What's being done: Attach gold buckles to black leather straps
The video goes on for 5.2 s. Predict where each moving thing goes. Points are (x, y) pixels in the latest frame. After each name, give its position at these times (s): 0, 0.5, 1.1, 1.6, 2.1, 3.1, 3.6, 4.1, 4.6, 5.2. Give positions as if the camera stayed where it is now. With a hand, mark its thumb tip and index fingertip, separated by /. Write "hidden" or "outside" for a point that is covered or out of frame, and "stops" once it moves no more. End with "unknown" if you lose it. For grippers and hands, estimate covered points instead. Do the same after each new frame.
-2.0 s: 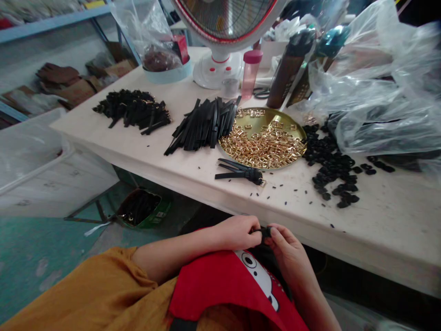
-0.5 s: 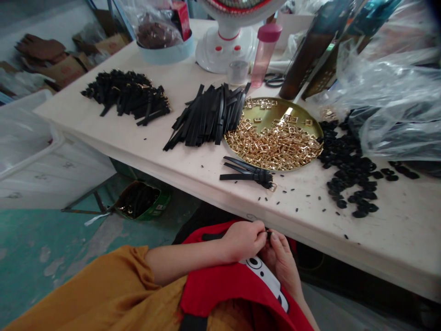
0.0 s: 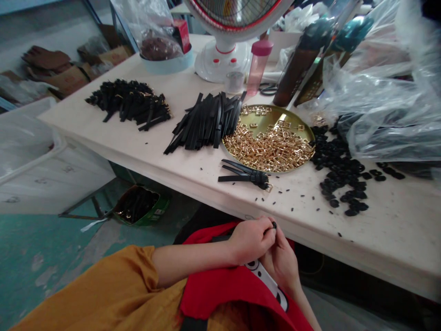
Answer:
black leather strap with gold buckle and keeper: (272, 226) (277, 230) (280, 228) (281, 228) (274, 242) (275, 230) (274, 229) (277, 230) (275, 229) (271, 243)
left hand: (273, 231)/(271, 235) (274, 233)/(275, 236) (276, 230)/(275, 235) (277, 229)/(277, 235) (271, 242)/(266, 246) (272, 229)/(270, 238) (270, 227)/(269, 235) (274, 234)/(274, 237) (271, 231)/(268, 233) (265, 242)/(265, 244)
right hand: (276, 226)/(270, 221) (281, 230)/(280, 221) (285, 230)/(281, 220) (287, 229)/(281, 220) (279, 243)/(274, 242) (277, 233)/(279, 228) (274, 233)/(278, 234) (283, 234)/(282, 232) (280, 233)/(278, 229) (276, 243)/(275, 245)

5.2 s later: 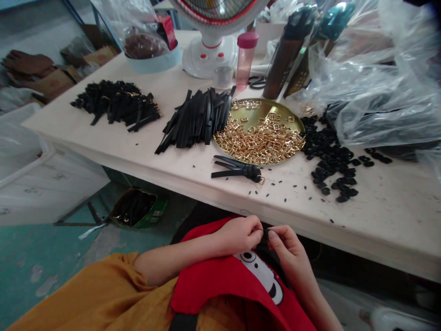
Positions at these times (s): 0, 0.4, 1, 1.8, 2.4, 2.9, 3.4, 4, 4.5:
black leather strap with gold buckle and keeper: (265, 234) (268, 230) (266, 241) (265, 242) (265, 242) (265, 246) (263, 244) (261, 247) (260, 256)
left hand: (259, 234)/(260, 236) (260, 230)/(260, 232) (264, 246)/(266, 241) (268, 254)/(263, 250) (263, 249)/(266, 249) (260, 247)/(264, 254) (264, 255)/(260, 254) (257, 246)/(259, 251) (256, 256)/(261, 263)
right hand: (270, 234)/(269, 236) (273, 232)/(266, 229) (268, 247)/(271, 256) (268, 246)/(271, 257) (267, 248)/(270, 262) (268, 250)/(270, 263) (268, 247)/(271, 261) (260, 252)/(264, 262) (263, 261)/(264, 269)

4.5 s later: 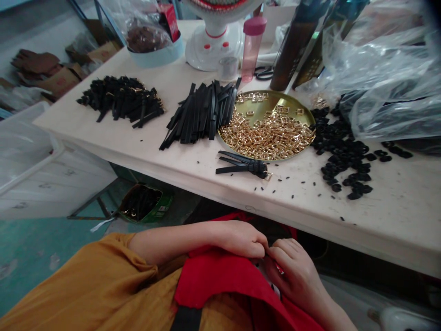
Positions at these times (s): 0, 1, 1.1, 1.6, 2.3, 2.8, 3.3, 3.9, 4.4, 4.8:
left hand: (261, 253)/(266, 259) (264, 248)/(268, 252) (263, 251)/(267, 256) (269, 262)/(271, 263) (266, 264)/(257, 263) (274, 259)/(265, 260) (268, 256)/(262, 260) (270, 255)/(255, 255) (258, 246)/(268, 256) (264, 254)/(264, 254)
right hand: (269, 257)/(269, 265) (270, 252)/(274, 262) (270, 253)/(275, 265) (275, 253)/(279, 268) (267, 257)/(271, 273) (275, 246)/(278, 266) (273, 242)/(276, 260) (275, 243)/(279, 262) (270, 245)/(275, 263) (272, 240)/(278, 258)

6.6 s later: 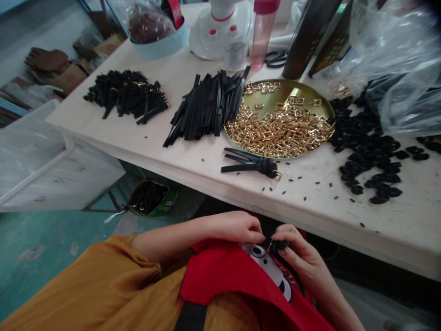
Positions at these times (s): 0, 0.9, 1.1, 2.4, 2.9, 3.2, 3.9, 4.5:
black leather strap with gold buckle and keeper: (273, 245) (260, 244) (262, 243) (262, 238) (258, 237) (257, 241) (254, 245) (254, 235)
left hand: (263, 242)/(260, 244) (261, 243)/(258, 235) (261, 237)/(265, 233) (263, 249)/(267, 237) (261, 249)/(266, 222) (256, 248)/(270, 225) (251, 244)/(253, 244) (254, 244)/(256, 235)
right hand: (279, 249)/(274, 244) (264, 248)/(267, 243) (264, 248)/(269, 237) (267, 241)/(267, 240) (263, 241)/(252, 231) (259, 242)/(251, 238) (258, 246)/(252, 250) (259, 238)/(255, 242)

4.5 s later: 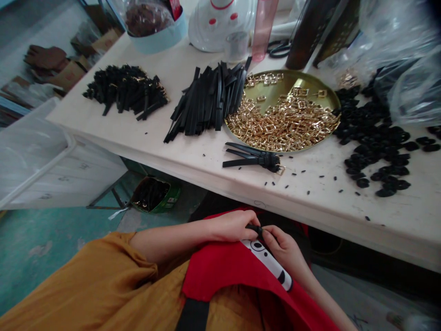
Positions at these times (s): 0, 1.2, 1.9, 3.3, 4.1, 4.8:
black leather strap with gold buckle and keeper: (257, 230) (260, 231) (262, 235) (256, 239) stops
left hand: (257, 238)/(259, 229) (256, 235)/(254, 239) (260, 237)/(253, 240) (254, 246)/(247, 247) (253, 244)/(248, 248) (254, 240)/(245, 244)

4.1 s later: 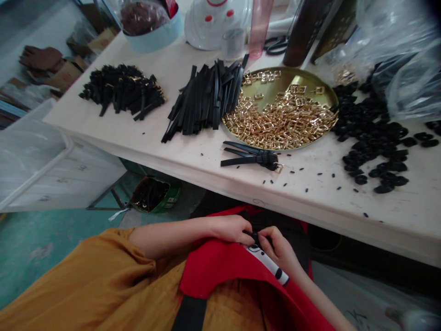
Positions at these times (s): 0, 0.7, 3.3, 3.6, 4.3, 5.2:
black leather strap with gold buckle and keeper: (255, 236) (255, 237) (134, 68) hidden hidden hidden
small bunch of buckled black straps: (252, 156) (252, 156) (133, 71) (136, 91) hidden hidden
plain black leather strap: hidden hidden hidden hidden (169, 128) (250, 164)
left hand: (252, 243)/(247, 247) (253, 238)/(244, 243) (128, 79)/(129, 77) (142, 95)/(132, 88) (175, 111)/(174, 114) (257, 162)/(262, 161)

